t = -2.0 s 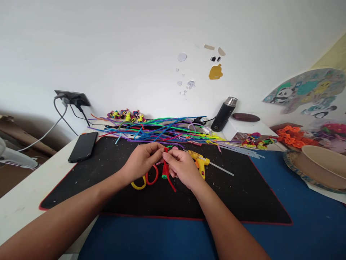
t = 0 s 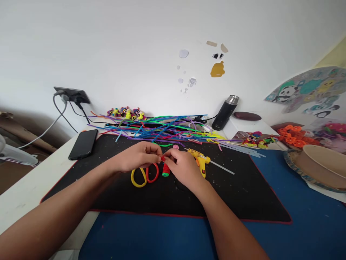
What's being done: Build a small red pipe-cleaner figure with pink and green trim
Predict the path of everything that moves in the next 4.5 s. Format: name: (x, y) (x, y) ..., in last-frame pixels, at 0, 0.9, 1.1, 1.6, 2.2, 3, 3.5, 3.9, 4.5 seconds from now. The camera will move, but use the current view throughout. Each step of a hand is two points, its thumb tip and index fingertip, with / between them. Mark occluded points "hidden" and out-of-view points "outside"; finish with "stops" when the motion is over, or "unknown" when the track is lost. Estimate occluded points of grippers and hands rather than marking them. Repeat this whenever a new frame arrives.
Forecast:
short red pipe cleaner: (163, 158) (163, 153) (164, 152) (163, 156) (164, 153) (166, 148) (166, 146) (165, 148) (167, 154)
left hand: (162, 162)/(158, 162) (164, 150)/(159, 152) (163, 151)/(159, 151) (161, 159)/(156, 161) (163, 151)/(160, 155) (168, 147)/(165, 151) (167, 146)/(163, 150) (166, 143)/(163, 149) (167, 147)/(164, 151)
right hand: (163, 158)/(162, 160) (163, 155)/(161, 160) (161, 155)/(161, 162) (165, 155)/(165, 159) (165, 155)/(163, 160) (161, 152)/(164, 161) (160, 152)/(163, 159) (160, 153)/(164, 161) (167, 147)/(166, 153)

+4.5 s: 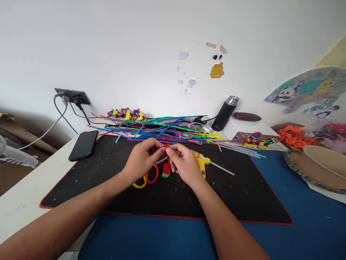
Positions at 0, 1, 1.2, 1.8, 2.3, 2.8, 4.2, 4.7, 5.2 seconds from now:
left hand: (167, 148)/(163, 152) (165, 153)/(165, 152) (167, 151)/(164, 152) (162, 148)/(162, 149) (160, 151)/(163, 153) (164, 158)/(164, 162) (163, 156)/(164, 156) (166, 150)/(163, 151) (164, 149)/(163, 150)
right hand: (166, 148)/(166, 154) (164, 153)/(164, 160) (164, 152)/(164, 160) (162, 155)/(162, 160) (164, 159)/(164, 165) (168, 154)/(166, 159) (171, 151)/(170, 156) (161, 152)/(164, 159) (163, 153)/(164, 160)

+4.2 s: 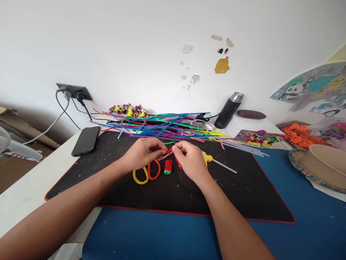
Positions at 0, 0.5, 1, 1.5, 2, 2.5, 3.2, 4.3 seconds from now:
short red pipe cleaner: (170, 151) (168, 147) (167, 147) (169, 155) (170, 153) (167, 145) (165, 153) (165, 148)
left hand: (165, 152)/(166, 153) (168, 146)/(165, 147) (166, 146)/(165, 147) (170, 147)/(167, 147) (171, 148)/(166, 148) (167, 143)/(163, 146) (163, 154)/(162, 155) (163, 146)/(161, 148)
right hand: (173, 147)/(172, 153) (164, 148)/(166, 156) (166, 150)/(166, 157) (169, 145)/(169, 151) (170, 144)/(170, 150) (165, 148)/(165, 154) (167, 154)/(166, 159) (163, 152)/(165, 158)

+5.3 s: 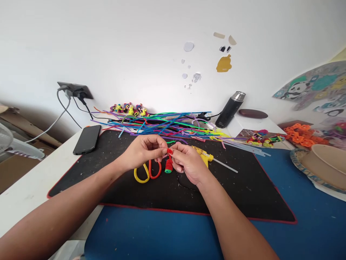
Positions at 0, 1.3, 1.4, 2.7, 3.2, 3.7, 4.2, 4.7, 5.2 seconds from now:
left hand: (170, 152)/(165, 153) (172, 144)/(167, 147) (171, 145)/(168, 143) (170, 147)/(168, 151) (170, 147)/(168, 151) (170, 147)/(167, 150) (168, 144)/(170, 140) (168, 147)/(170, 146) (167, 148)/(168, 146)
right hand: (168, 149)/(171, 154) (171, 144)/(170, 150) (172, 144)/(171, 149) (170, 145)/(170, 151) (171, 144)/(172, 149) (171, 143)/(174, 150) (175, 141)/(177, 148) (171, 143)/(175, 149) (171, 144)/(172, 150)

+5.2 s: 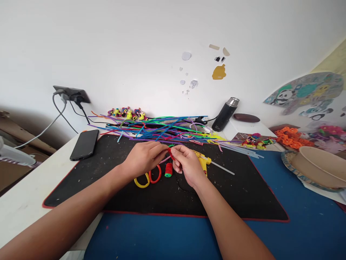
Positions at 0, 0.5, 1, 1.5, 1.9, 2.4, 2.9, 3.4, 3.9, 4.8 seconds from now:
right hand: (171, 148)/(172, 154) (170, 149)/(171, 154) (169, 150)/(171, 155) (170, 149)/(173, 155) (171, 148)/(173, 154) (172, 147)/(170, 155) (169, 151)/(170, 156) (167, 153)/(168, 158) (170, 155)/(169, 161) (171, 149)/(175, 157)

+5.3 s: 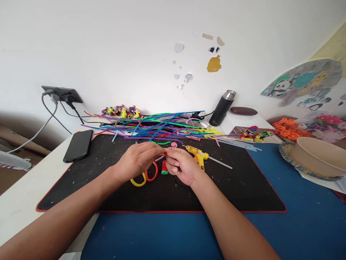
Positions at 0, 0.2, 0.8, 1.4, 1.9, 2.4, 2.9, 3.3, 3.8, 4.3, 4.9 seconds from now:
short red pipe cleaner: (165, 154) (165, 154) (164, 149) (162, 147) (163, 153) (164, 154) (169, 153) (162, 143) (164, 145) (164, 149) (159, 155)
left hand: (158, 153)/(167, 153) (161, 154)/(167, 154) (164, 151)/(164, 152) (164, 146)/(161, 147) (159, 152)/(161, 153) (163, 154)/(164, 156) (171, 153)/(168, 154) (164, 141)/(161, 143) (168, 144)/(164, 147) (164, 148)/(162, 151) (158, 154)/(157, 157)
right hand: (165, 151)/(168, 156) (164, 152)/(170, 156) (165, 146)/(168, 154) (164, 150)/(160, 151) (166, 153)/(163, 158) (165, 150)/(168, 160) (166, 143)/(168, 156) (171, 140)/(171, 145) (167, 145)/(165, 147) (165, 147)/(165, 153) (159, 154)/(163, 157)

